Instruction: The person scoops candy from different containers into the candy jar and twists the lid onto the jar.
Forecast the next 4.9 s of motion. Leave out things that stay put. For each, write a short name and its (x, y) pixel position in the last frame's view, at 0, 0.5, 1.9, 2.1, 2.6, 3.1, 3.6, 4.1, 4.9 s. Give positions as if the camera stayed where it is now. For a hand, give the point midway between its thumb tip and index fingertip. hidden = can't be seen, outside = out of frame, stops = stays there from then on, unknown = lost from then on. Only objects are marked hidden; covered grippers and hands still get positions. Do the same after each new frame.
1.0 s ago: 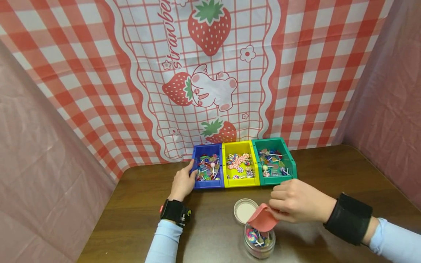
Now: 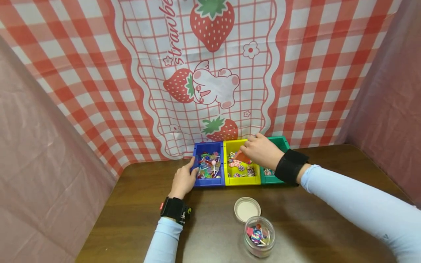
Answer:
pink plastic scoop: (243, 157) (241, 160) (244, 168) (243, 168) (241, 167) (240, 166) (239, 162) (242, 156) (236, 164)
right hand: (251, 154) (247, 154) (252, 163) (252, 163) (251, 161) (249, 161) (249, 158) (256, 154) (247, 159)

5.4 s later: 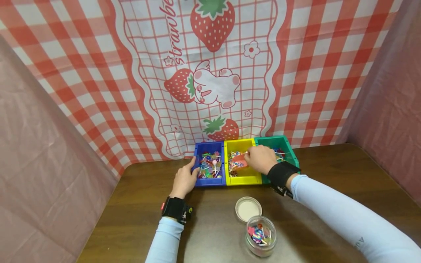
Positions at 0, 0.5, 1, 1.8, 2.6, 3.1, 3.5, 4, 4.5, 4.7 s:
pink plastic scoop: (239, 161) (245, 157) (248, 156) (258, 168) (267, 194) (268, 212) (269, 217) (269, 221) (270, 221) (270, 216)
right hand: (252, 158) (260, 155) (263, 156) (274, 166) (279, 185) (277, 201) (276, 204) (276, 208) (277, 208) (277, 204)

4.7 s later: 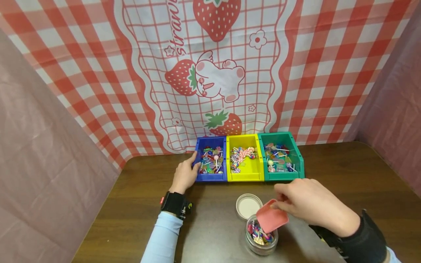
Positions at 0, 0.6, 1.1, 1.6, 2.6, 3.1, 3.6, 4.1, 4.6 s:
pink plastic scoop: (272, 216) (260, 158) (248, 144) (247, 152) (246, 153) (245, 156) (246, 157) (243, 153) (242, 153)
right hand: (279, 204) (273, 155) (254, 138) (248, 140) (253, 146) (253, 151) (255, 150) (252, 150) (252, 147)

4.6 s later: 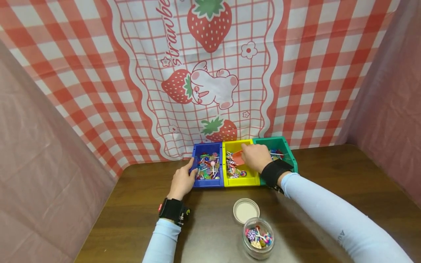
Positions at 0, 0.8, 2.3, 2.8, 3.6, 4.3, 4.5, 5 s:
pink plastic scoop: (238, 158) (235, 153) (236, 156) (235, 152) (241, 152) (248, 159) (252, 165) (262, 191)
right hand: (247, 151) (243, 146) (243, 151) (246, 148) (254, 148) (260, 155) (263, 160) (273, 182)

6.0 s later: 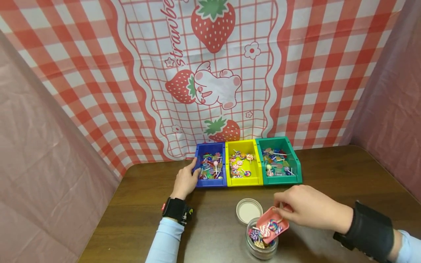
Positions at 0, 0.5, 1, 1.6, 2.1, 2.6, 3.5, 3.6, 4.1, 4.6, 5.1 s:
pink plastic scoop: (272, 224) (272, 224) (275, 225) (276, 211) (244, 169) (219, 165) (213, 173) (211, 173) (209, 171) (208, 167) (209, 164)
right hand: (277, 212) (278, 213) (280, 211) (284, 200) (259, 172) (232, 165) (222, 166) (221, 167) (220, 168) (219, 163) (220, 163)

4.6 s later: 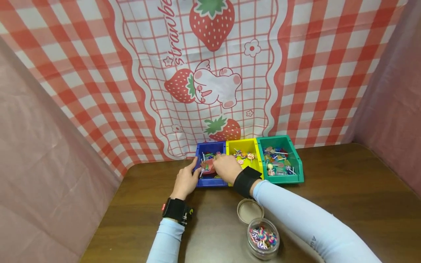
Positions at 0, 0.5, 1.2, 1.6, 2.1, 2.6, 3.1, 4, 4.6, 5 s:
pink plastic scoop: (209, 167) (209, 164) (211, 161) (212, 160) (215, 155) (216, 155) (220, 159) (253, 174) (259, 180) (262, 184)
right hand: (219, 163) (220, 163) (221, 160) (224, 160) (227, 159) (229, 157) (236, 163) (271, 178) (276, 179) (277, 181)

